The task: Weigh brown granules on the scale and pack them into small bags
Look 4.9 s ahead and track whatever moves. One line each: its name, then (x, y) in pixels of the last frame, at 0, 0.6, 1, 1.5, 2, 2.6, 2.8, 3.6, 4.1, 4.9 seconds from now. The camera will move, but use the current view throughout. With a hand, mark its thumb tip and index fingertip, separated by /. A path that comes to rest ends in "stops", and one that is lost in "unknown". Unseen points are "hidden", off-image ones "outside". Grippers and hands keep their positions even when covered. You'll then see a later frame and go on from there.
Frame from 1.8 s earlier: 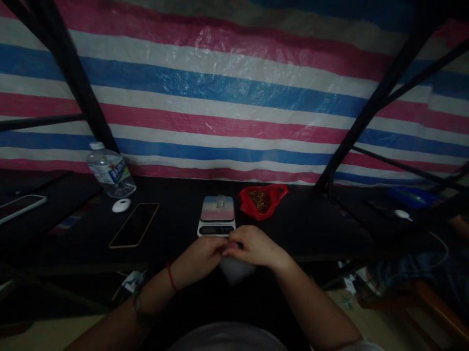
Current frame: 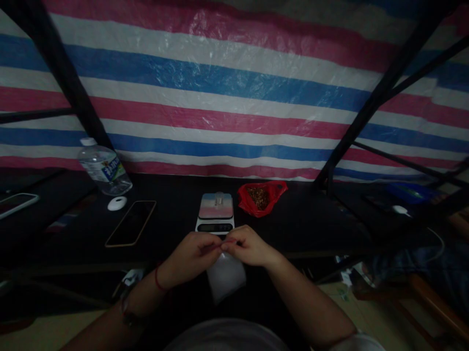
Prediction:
stack of small clear zip bags: (226, 275) (229, 259) (226, 262) (220, 241) (204, 228) (184, 206) (183, 213) (184, 209) (179, 209) (174, 212)
small clear plastic cup: (218, 200) (218, 200) (218, 200) (218, 200) (218, 200) (220, 198) (219, 199) (221, 195) (200, 206) (238, 199)
left hand: (223, 248)/(213, 261) (219, 236)/(217, 249) (217, 239)/(211, 255) (223, 231)/(223, 225) (210, 217)/(208, 210) (194, 205)/(195, 196) (190, 213)/(196, 207) (185, 204)/(188, 203) (180, 211)/(179, 220) (228, 209)/(230, 196)
right hand: (221, 248)/(230, 256) (231, 232)/(240, 245) (229, 233)/(241, 246) (229, 222)/(236, 236) (229, 219)/(228, 230) (222, 201)/(218, 188) (221, 201)/(213, 194) (222, 197)/(215, 189) (202, 212)/(195, 199) (267, 204)/(262, 199)

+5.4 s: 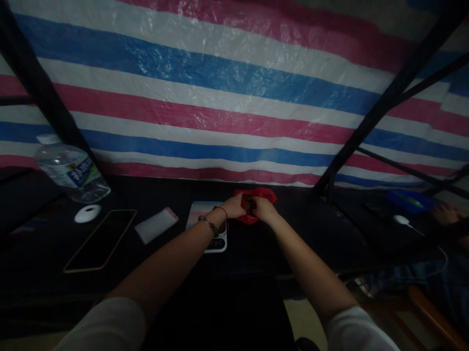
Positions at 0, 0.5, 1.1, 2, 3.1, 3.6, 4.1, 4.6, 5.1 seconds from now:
small clear zip bag: hidden hidden hidden hidden hidden hidden (180, 208) (179, 203) (197, 213)
small clear plastic cup: (251, 205) (256, 209) (258, 210) (256, 204) (258, 201) (224, 190) (212, 208) (208, 212) hidden
red plastic bag of brown granules: (254, 205) (258, 209) (262, 213) (262, 209) stops
right hand: (253, 209)/(249, 201) (257, 216)/(252, 209) (258, 217)/(251, 209) (255, 209)/(250, 198) (256, 207)/(257, 194) (222, 197)/(221, 179) (209, 216)/(208, 201) (207, 210)/(205, 211) (206, 210)/(205, 215)

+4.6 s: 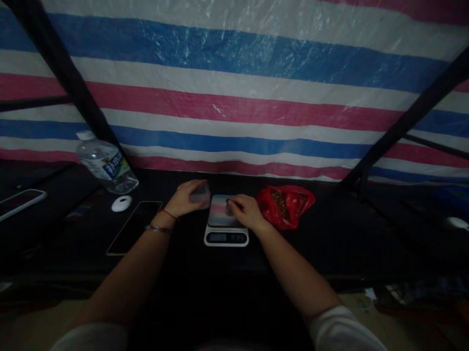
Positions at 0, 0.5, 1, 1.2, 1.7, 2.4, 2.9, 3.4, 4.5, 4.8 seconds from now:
small clear zip bag: (201, 195) (220, 206) (222, 190) (227, 190) (230, 192) (221, 194) (218, 192) (211, 200) stops
small clear plastic cup: (231, 206) hidden hidden hidden hidden hidden hidden (232, 201) (241, 194) (240, 195)
left hand: (206, 201)/(207, 182) (223, 209)/(229, 193) (228, 210)/(226, 207) (225, 211)/(225, 209) (220, 209)/(221, 213) (222, 203)/(218, 210) (223, 212)/(226, 200) (215, 205)/(218, 191) (215, 206)/(218, 197) (217, 206)/(219, 198)
right hand: (229, 203)/(227, 204) (228, 204)/(227, 208) (227, 204)/(225, 207) (222, 207)/(224, 211) (220, 212)/(223, 213) (232, 203)/(226, 203) (224, 207)/(221, 199) (228, 204)/(230, 188) (237, 201)/(238, 188) (237, 202)/(235, 191)

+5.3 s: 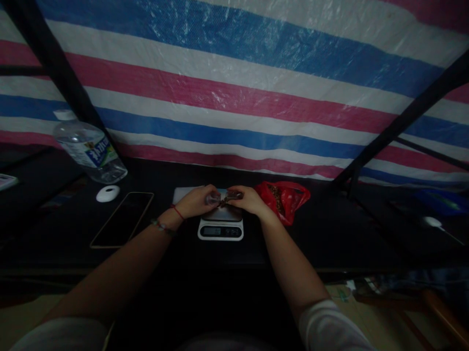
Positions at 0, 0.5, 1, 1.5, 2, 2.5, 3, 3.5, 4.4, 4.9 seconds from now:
small clear zip bag: (212, 198) (209, 195) (203, 189) (206, 192) (209, 195) (205, 191) (208, 195) (202, 189) stops
small clear plastic cup: (233, 196) (234, 194) (239, 186) (232, 190) (234, 194) (235, 187) (226, 193) (214, 186) stops
left hand: (219, 204)/(218, 197) (217, 200)/(214, 192) (210, 192)/(210, 182) (213, 196)/(213, 189) (216, 200)/(214, 193) (212, 194)/(212, 188) (219, 201)/(215, 188) (213, 195)/(206, 183) stops
right hand: (229, 203)/(227, 191) (231, 198)/(230, 187) (236, 190)/(236, 179) (229, 197)/(226, 183) (230, 198)/(228, 190) (231, 194)/(231, 181) (222, 200)/(220, 186) (236, 232)/(232, 225) (235, 242)/(235, 234) (241, 209)/(236, 206)

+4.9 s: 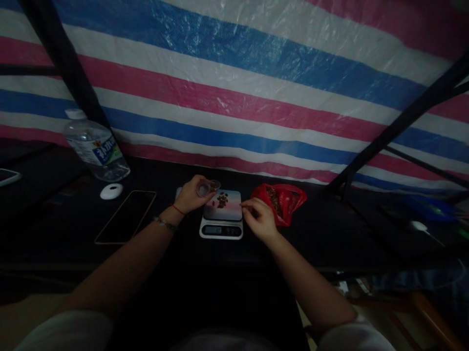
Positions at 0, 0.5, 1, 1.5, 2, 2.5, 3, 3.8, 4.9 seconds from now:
small clear zip bag: (202, 189) (209, 194) (207, 196) (218, 198) (208, 197) (211, 200) stops
small clear plastic cup: (214, 185) (226, 190) (234, 190) (233, 192) stops
left hand: (214, 194)/(207, 182) (218, 198)/(214, 187) (216, 202)/(212, 194) (224, 208)/(223, 199) (214, 205)/(213, 197) (216, 206)/(216, 203) (215, 206)/(215, 205) (218, 206)/(217, 205) (216, 202)/(214, 201)
right hand: (243, 209)/(238, 206) (223, 194)/(224, 180) (232, 191)/(231, 183) (231, 195)/(229, 185) (227, 201)/(225, 200) (221, 209)/(219, 204) (221, 205)/(218, 206) (224, 207)/(221, 206) (227, 189)/(223, 184)

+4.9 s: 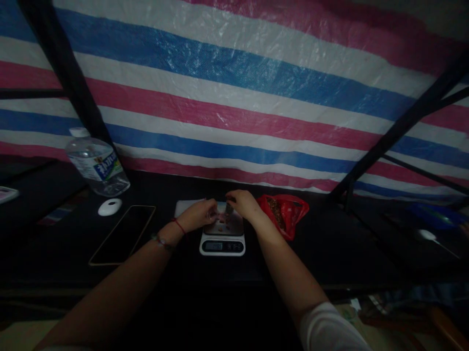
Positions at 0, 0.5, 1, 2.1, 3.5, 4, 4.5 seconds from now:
left hand: (216, 216)/(215, 214) (214, 210)/(215, 208) (216, 210)/(218, 207) (213, 221)/(211, 217) (221, 207)/(219, 200) (215, 214)/(213, 202) (223, 219)/(220, 205)
right hand: (228, 201)/(224, 197) (229, 209)/(227, 197) (221, 216)/(217, 200) (226, 208)/(226, 194) (220, 230)/(218, 224) (225, 219)/(222, 222) (222, 207)/(218, 206)

